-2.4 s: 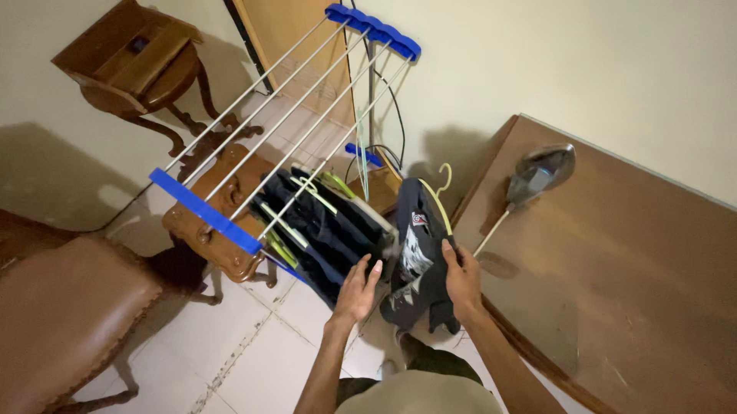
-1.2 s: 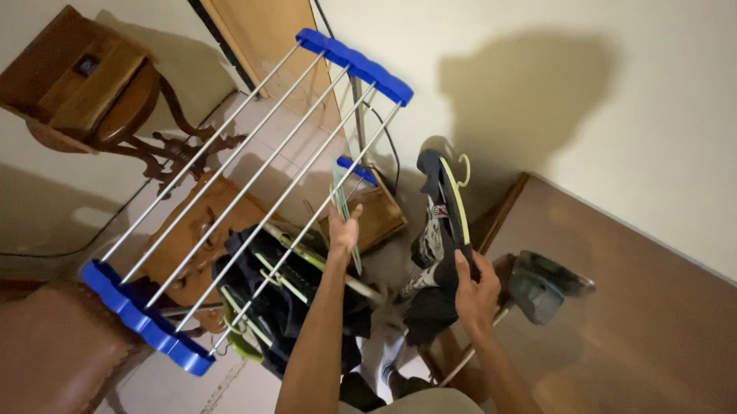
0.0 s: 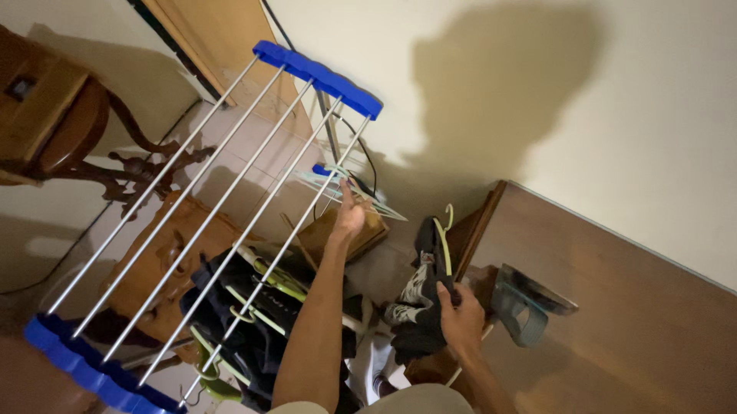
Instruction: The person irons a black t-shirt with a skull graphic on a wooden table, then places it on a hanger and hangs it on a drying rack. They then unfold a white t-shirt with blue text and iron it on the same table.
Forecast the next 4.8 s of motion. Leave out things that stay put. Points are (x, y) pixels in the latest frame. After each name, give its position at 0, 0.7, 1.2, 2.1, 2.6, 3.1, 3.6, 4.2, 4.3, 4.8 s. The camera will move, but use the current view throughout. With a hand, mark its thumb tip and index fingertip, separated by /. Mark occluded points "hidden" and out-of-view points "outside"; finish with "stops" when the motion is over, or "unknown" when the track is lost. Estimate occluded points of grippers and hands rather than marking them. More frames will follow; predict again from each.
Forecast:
black graphic t-shirt on a hanger: (425, 287) (382, 291) (323, 263) (316, 272) (323, 250) stops
bunch of pale blue hangers: (349, 193) (362, 175) stops
left hand: (368, 199)/(340, 178) (335, 308)/(329, 292) (281, 319)/(278, 289) (288, 329)/(279, 300) (328, 363)/(300, 330) (386, 403)/(369, 360) outside/(427, 413) outside outside outside
right hand: (441, 285)/(448, 286) (385, 308)/(390, 301) (331, 302)/(334, 290) (320, 324)/(327, 308) (343, 350)/(359, 323) (418, 396)/(421, 379) outside outside outside outside

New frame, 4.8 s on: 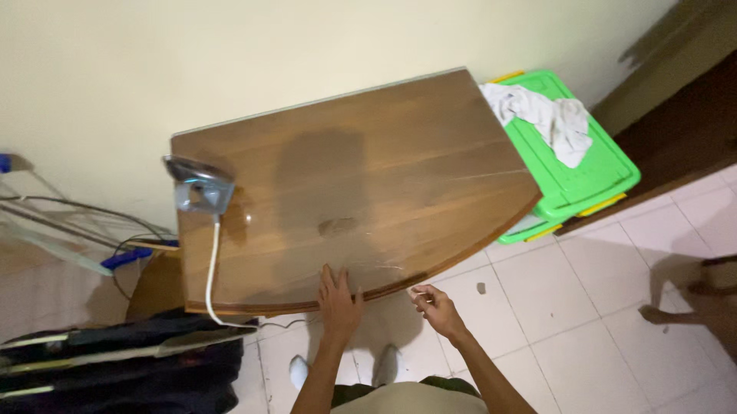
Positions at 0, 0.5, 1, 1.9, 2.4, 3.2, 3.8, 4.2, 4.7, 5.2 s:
white t-shirt with blue text: (544, 117) (544, 117) (544, 117) (544, 117) (544, 117) (536, 120) (532, 103) (508, 115) (490, 134) (462, 154)
left hand: (360, 290)/(342, 269) (411, 277)/(399, 254) (414, 236)/(411, 221) (451, 173)/(444, 155) (461, 155)/(448, 138) (461, 159)/(447, 135) (464, 147)/(447, 139) (471, 108)/(468, 122) (439, 133)/(439, 140) (371, 182)/(370, 186)
right hand: (413, 296)/(413, 292) (464, 290)/(461, 290) (477, 248)/(472, 253) (520, 174)/(515, 178) (530, 141)/(526, 144) (543, 133)/(551, 133) (531, 108)/(529, 112) (500, 110)/(496, 114) (448, 139)/(444, 142) (385, 182)/(379, 178)

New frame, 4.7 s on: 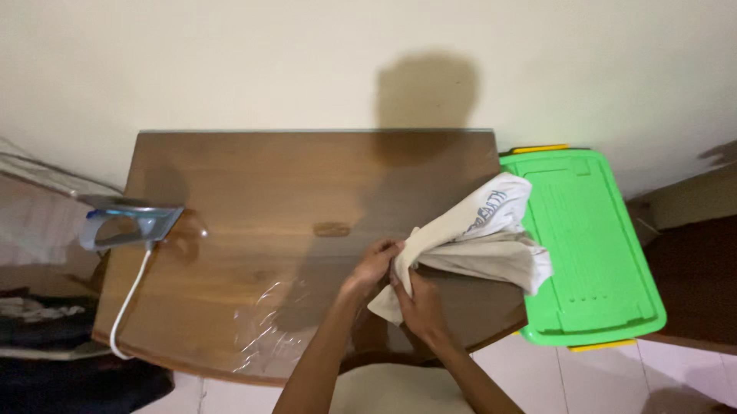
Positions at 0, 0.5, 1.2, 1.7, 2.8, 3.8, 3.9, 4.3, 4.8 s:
white t-shirt with blue text: (472, 241) (428, 254) (394, 274) (378, 286) (350, 289) (340, 280) (337, 278) (325, 238) (321, 210)
left hand: (401, 245)/(403, 248) (322, 265)/(320, 267) (301, 286)/(301, 292) (273, 267)/(274, 269) (220, 284)/(223, 278) (208, 308)/(198, 313) (202, 305)/(196, 301) (203, 229)/(204, 227) (247, 186)/(227, 164)
right hand: (396, 277)/(396, 269) (309, 307)/(309, 294) (345, 249)/(352, 226) (366, 278)/(373, 258) (358, 263)/(370, 257) (352, 230)/(349, 218) (350, 224)/(353, 216) (361, 150)/(369, 157) (367, 158)/(387, 140)

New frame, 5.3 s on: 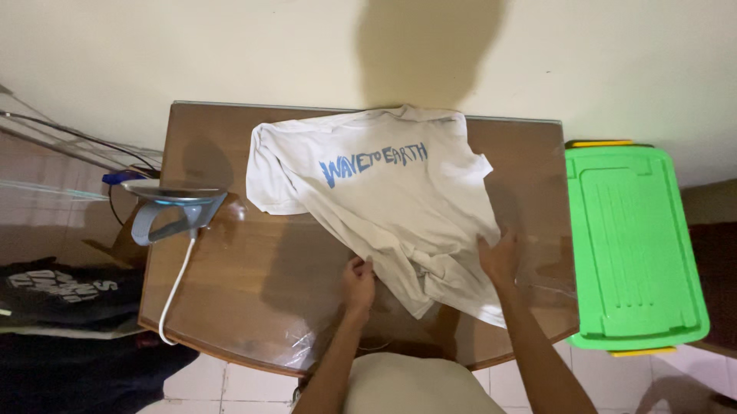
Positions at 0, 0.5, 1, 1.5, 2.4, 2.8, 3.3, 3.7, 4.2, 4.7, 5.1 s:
white t-shirt with blue text: (397, 201) (393, 210) (387, 239) (391, 254) (392, 246) (388, 255) (389, 250) (392, 248) (393, 242) (384, 240) (380, 236)
left hand: (370, 259)/(363, 261) (334, 267)/(332, 265) (272, 321)/(259, 334) (313, 298)/(297, 283) (390, 267)/(365, 236) (391, 286)/(366, 250) (381, 222)/(365, 198) (361, 179)/(345, 153) (354, 168)/(330, 143) (357, 164)/(331, 137) (307, 179)/(288, 166)
right hand: (480, 235)/(506, 223) (494, 250)/(501, 255) (490, 300)/(499, 301) (510, 255)/(515, 259) (557, 205)/(558, 200) (530, 265)/(531, 268) (526, 202)/(537, 197) (565, 199)/(579, 202) (446, 177)/(465, 153) (404, 182)/(423, 146) (395, 183)/(418, 145)

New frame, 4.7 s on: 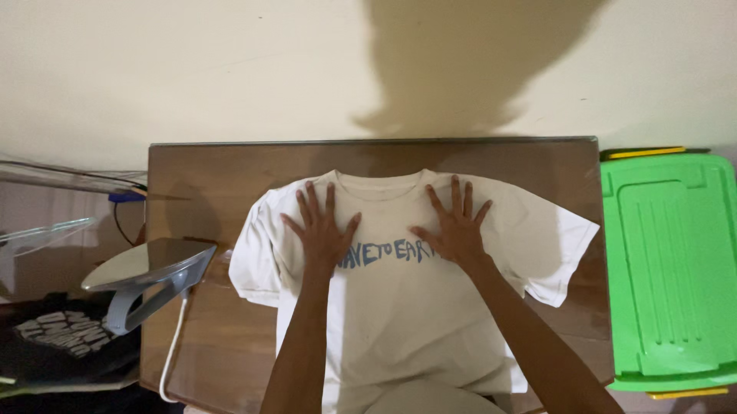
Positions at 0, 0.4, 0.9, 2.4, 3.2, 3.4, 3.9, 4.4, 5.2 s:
blue-grey clothes iron: (150, 281) (150, 281) (150, 281) (370, 294) (462, 292) (463, 273) (458, 245) (454, 240) (460, 233)
left hand: (358, 215)/(329, 185) (302, 243)/(280, 230) (177, 291)/(129, 312) (381, 289)/(382, 283) (429, 275)/(406, 249) (414, 255)/(400, 225) (399, 263)/(385, 230) (408, 239)/(397, 208) (410, 238)/(398, 205)
right hand: (413, 231)/(434, 186) (403, 231)/(428, 186) (371, 261)/(388, 217) (368, 317)/(382, 270) (453, 281)/(459, 258) (459, 259)/(459, 253) (454, 223)/(459, 213) (450, 216)/(468, 200) (453, 206)/(468, 191)

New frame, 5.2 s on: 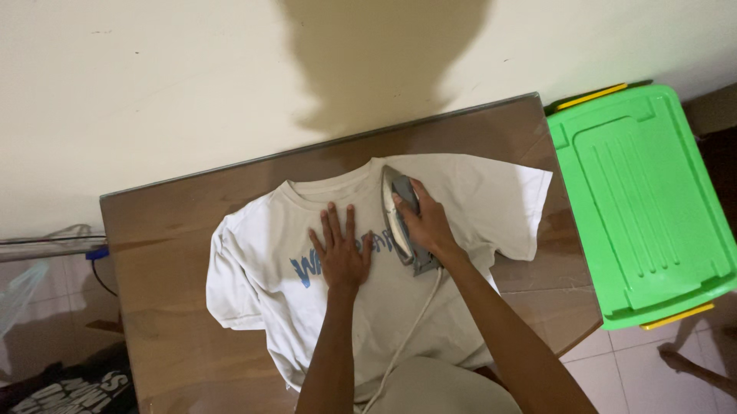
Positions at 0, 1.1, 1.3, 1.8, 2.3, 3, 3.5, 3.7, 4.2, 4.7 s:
blue-grey clothes iron: (408, 219) (446, 218) (445, 218) (448, 213) (420, 224) (427, 226) (395, 239) (385, 249) (366, 243) (364, 252)
left hand: (369, 234)/(349, 206) (368, 232)/(348, 205) (369, 231)/(348, 204) (369, 231)/(349, 204) (377, 238)/(359, 212) (328, 259)/(300, 240) (313, 252)/(284, 231) (312, 253)/(284, 231) (313, 274)/(282, 254) (315, 276)/(285, 256)
right hand: (396, 195)/(410, 176) (440, 195)/(457, 182) (443, 194)/(459, 181) (445, 190)/(460, 177) (409, 202)/(420, 186) (408, 208)/(426, 196) (374, 228)/(390, 213) (366, 248)/(375, 224) (341, 245)/(353, 218) (338, 268)/(346, 244)

